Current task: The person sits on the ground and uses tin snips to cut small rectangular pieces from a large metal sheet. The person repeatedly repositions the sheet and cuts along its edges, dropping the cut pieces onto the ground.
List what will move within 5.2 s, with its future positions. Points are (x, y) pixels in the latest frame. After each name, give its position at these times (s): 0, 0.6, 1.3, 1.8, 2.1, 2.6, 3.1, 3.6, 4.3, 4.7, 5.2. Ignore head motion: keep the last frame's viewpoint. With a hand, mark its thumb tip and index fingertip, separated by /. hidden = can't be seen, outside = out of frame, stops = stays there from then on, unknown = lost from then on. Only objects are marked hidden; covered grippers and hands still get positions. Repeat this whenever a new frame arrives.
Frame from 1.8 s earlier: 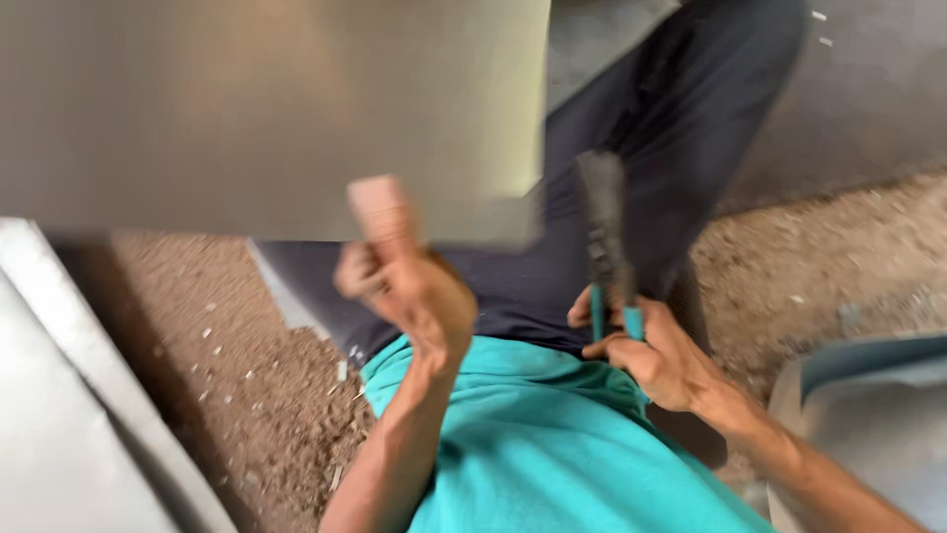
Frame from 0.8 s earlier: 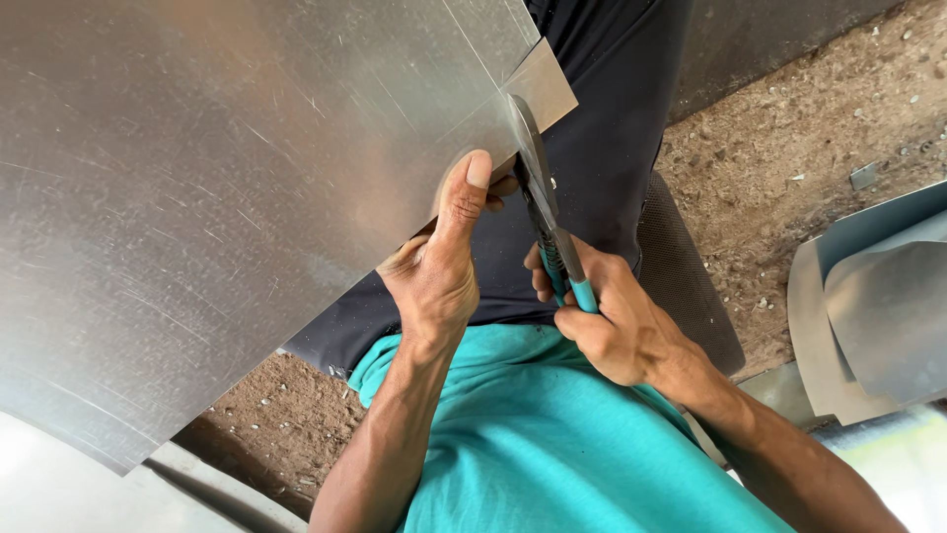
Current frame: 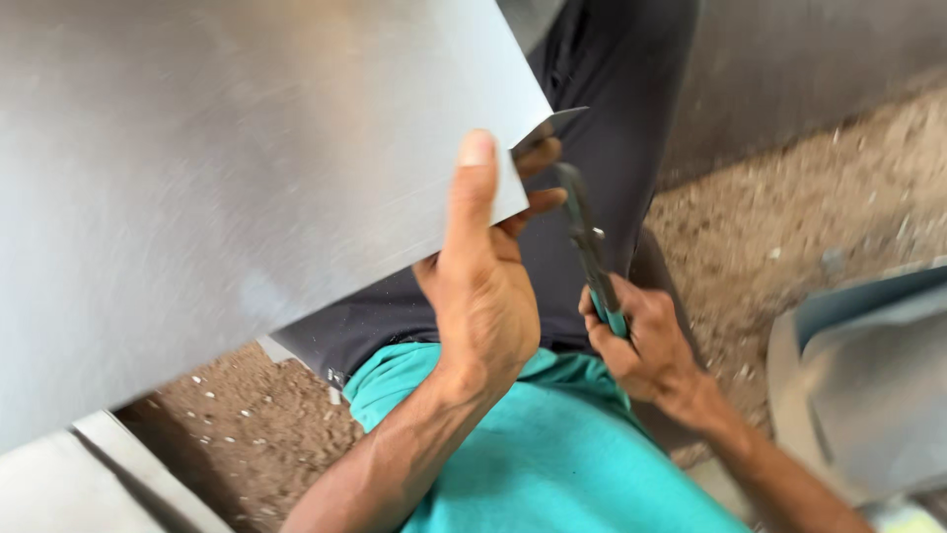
tin snips with teal handles: (589, 255) (577, 246) (532, 271) (457, 285) (463, 279) (481, 269) (646, 246) (610, 233) (617, 231) (687, 257) (636, 237)
large metal sheet: (222, 163) (189, 195) (338, 81) (353, 137) (342, 142) (365, 135) (320, 137) (328, 144) (318, 146) (303, 133) (257, 147)
left hand: (481, 164)/(486, 145) (513, 262)/(475, 242) (227, 265)/(224, 193) (319, 271)/(328, 254) (326, 272)/(334, 252) (251, 207)/(289, 242) (489, 173)/(499, 196) (552, 157)/(557, 152) (556, 161)/(560, 154) (660, 129)/(649, 112) (433, 175)/(459, 160)
right hand: (598, 322)/(590, 309) (594, 308)/(584, 286) (564, 367)/(542, 326) (492, 384)/(460, 323) (498, 376)/(473, 331) (520, 343)/(517, 337) (626, 339)/(609, 280) (570, 332)/(563, 271) (575, 322)/(576, 320) (654, 329)/(654, 315) (618, 301)/(609, 290)

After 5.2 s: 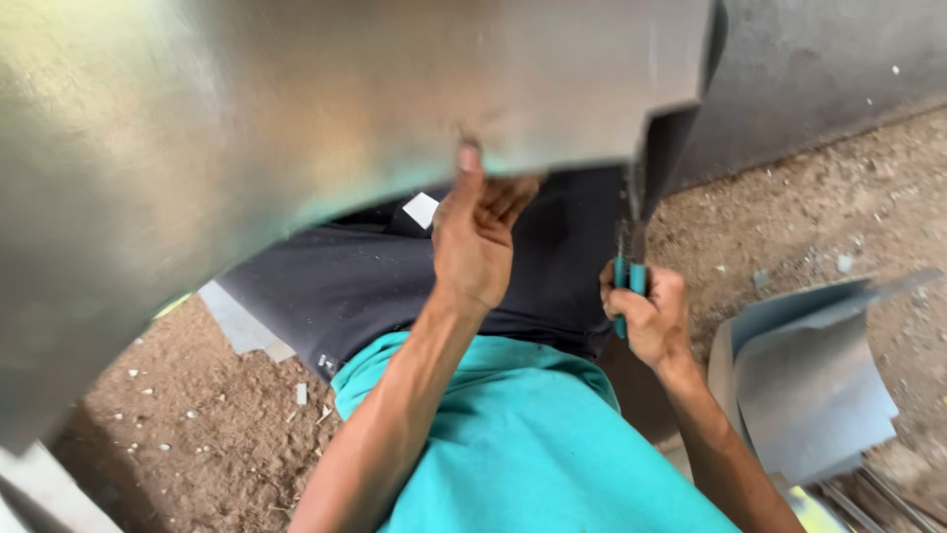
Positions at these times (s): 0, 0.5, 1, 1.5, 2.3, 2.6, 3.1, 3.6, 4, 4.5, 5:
tin snips with teal handles: (632, 237) (614, 224) (456, 215) (356, 237) (355, 246) (355, 243) (615, 215) (717, 253) (671, 241) (637, 266) (601, 249)
large metal sheet: (296, 104) outside outside (348, 18) (335, 30) (349, 29) (338, 92) (521, 75) (460, 14) (400, 95) (412, 120)
left hand: (476, 153)/(495, 144) outside/(670, 16) (140, 46)/(149, 48) (237, 190)/(227, 178) (239, 204)/(234, 193) (138, 100)/(168, 162) (472, 156)/(462, 226) (661, 201)/(658, 201) (663, 153)/(672, 159) (597, 174)/(588, 168) (588, 186)/(579, 186)
right hand: (615, 294)/(604, 284) (596, 284)/(584, 274) (497, 286)/(461, 266) (430, 311)/(351, 282) (437, 311)/(421, 309) (440, 310)/(432, 310) (618, 313)/(576, 291) (649, 329)/(627, 274) (626, 323)/(604, 261) (625, 357)/(590, 312) (591, 338)/(567, 293)

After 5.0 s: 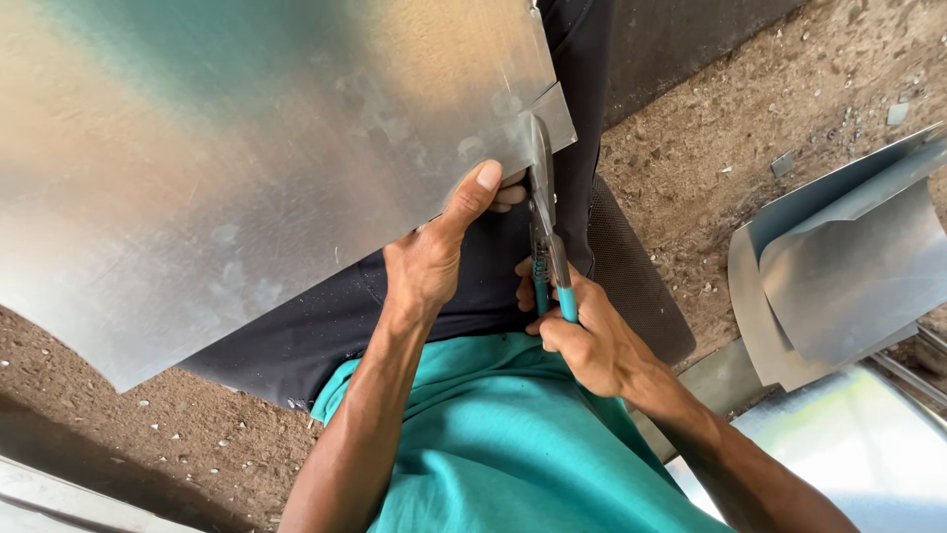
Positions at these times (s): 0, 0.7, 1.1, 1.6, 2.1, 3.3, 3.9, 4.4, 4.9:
tin snips with teal handles: (545, 222) (545, 226) (568, 223) (490, 304) (490, 304) (462, 262) (456, 276) (465, 279) (424, 266)
large metal sheet: (266, 148) (258, 148) (171, 173) (36, 202) (38, 207) outside (196, 49) (253, 18) (285, 40)
small rectangular metal piece: hidden (548, 120) (527, 90) (550, 78) (516, 127) hidden hidden hidden hidden
left hand: (494, 174)/(494, 163) (490, 178)/(488, 161) (411, 192)/(423, 157) (395, 199)/(443, 137) (413, 202)/(419, 133) outside (214, 289)/(200, 186) (293, 221)/(304, 200) (313, 229)/(321, 218)
right hand: (547, 329)/(521, 275) (548, 317)/(543, 316) (592, 303)/(588, 286) (613, 164)/(631, 76) (546, 142)/(525, 84) (558, 290)/(560, 241) (563, 353)/(512, 271) (562, 380)/(527, 302) (524, 370)/(495, 292)

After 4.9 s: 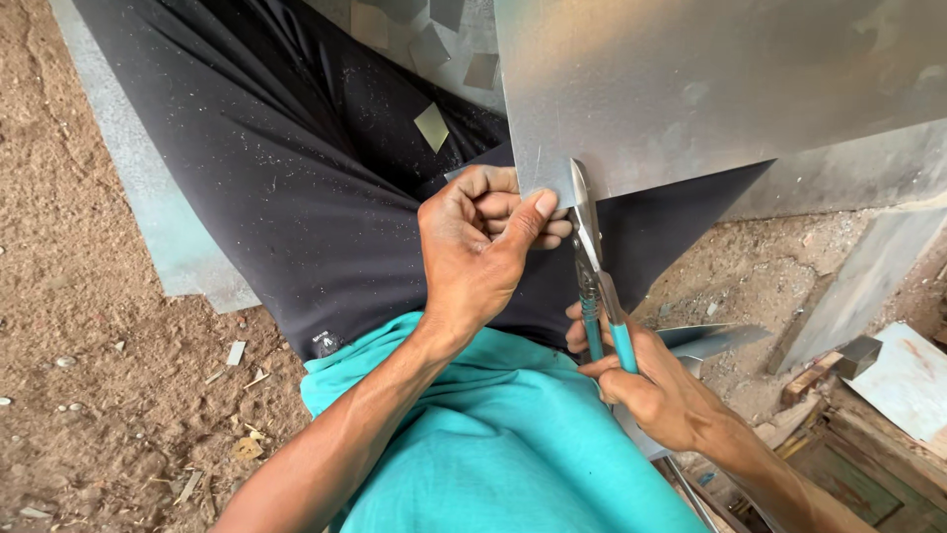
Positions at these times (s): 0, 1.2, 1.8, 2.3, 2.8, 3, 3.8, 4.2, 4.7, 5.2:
tin snips with teal handles: (593, 269) (606, 311) (689, 296) (733, 237) (742, 211) (749, 209) (732, 213) (589, 330) (542, 314) (542, 314)
large metal sheet: (703, 81) (718, 64) outside outside (498, 38) (487, 52) (517, 35) outside outside (759, 117)
left hand: (545, 193)/(538, 187) (553, 133)/(543, 167) (757, 182)/(763, 159) (839, 135)/(803, 129) (786, 132)/(755, 131) (779, 135)/(752, 135) (790, 111)/(760, 109) (873, 113)/(858, 108) (524, 182)/(472, 66) (581, 197)/(561, 173)
right hand: (609, 384)/(574, 315) (615, 391)/(579, 342) (618, 352)/(607, 297) (651, 311)/(651, 252) (657, 298)/(656, 242) (664, 295)/(661, 240) (687, 275)/(687, 282) (575, 354)/(580, 336) (681, 198)/(693, 131) (763, 308)/(749, 305)

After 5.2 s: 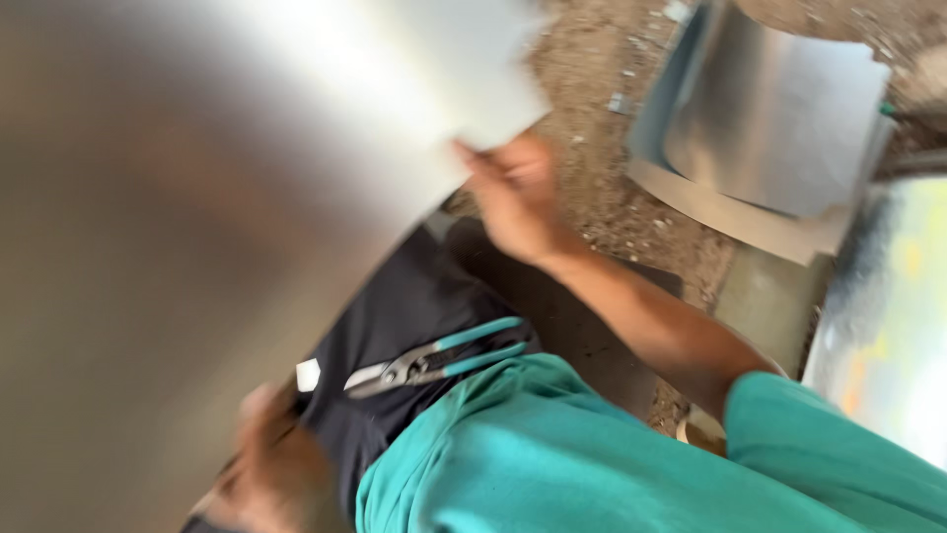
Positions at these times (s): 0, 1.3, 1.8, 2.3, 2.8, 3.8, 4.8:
tin snips with teal handles: (422, 366) (396, 356) (330, 341) (244, 306) (262, 411) (237, 429) (310, 342)
large metal sheet: (207, 192) (703, 134) stops
large metal sheet: hidden hidden hidden hidden outside (25, 385) outside
left hand: (226, 391)/(223, 381) outside unknown
right hand: (467, 155)/(460, 171) (455, 361)/(461, 317) (400, 348)/(390, 317) (336, 342)/(317, 358) (343, 414)/(309, 435) (315, 424)/(294, 440) (378, 336)/(376, 353)

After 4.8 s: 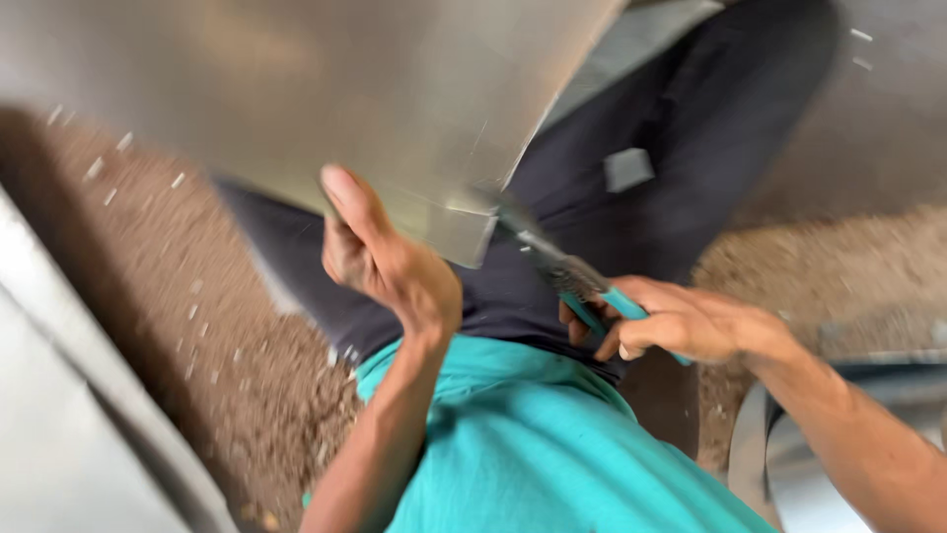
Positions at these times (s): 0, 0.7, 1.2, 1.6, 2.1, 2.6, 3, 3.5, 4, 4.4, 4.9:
tin snips with teal handles: (562, 269) (672, 322) (677, 302) (679, 297) (607, 331) (587, 352) (587, 352) (562, 319) (667, 317) (649, 281) (676, 296)
large metal sheet: (326, 89) (583, 90) (575, 87) (568, 82) (530, 55) (518, 67) (542, 84) (173, 106) (626, 67) (459, 70) outside
small rectangular metal piece: hidden hidden hidden (771, 222) (737, 229) (788, 312) hidden hidden hidden hidden hidden
left hand: (346, 163)/(396, 214) (710, 242)/(702, 221) (700, 237)/(692, 225) (699, 236)/(692, 225) (638, 229)/(629, 205) (630, 198)/(654, 203) (666, 136)/(694, 140) (171, 139)/(325, 14) outside (88, 58)/(132, 82) (524, 71)/(555, 82)
right hand: (617, 345)/(572, 325) (620, 408)/(611, 352) (630, 391)/(624, 339) (636, 380)/(625, 368) (611, 387)/(644, 349) (779, 324)/(818, 319) (609, 366)/(657, 318) (612, 387)/(632, 353) (648, 366)/(648, 354) (626, 349)/(615, 340) (644, 338)/(642, 326)

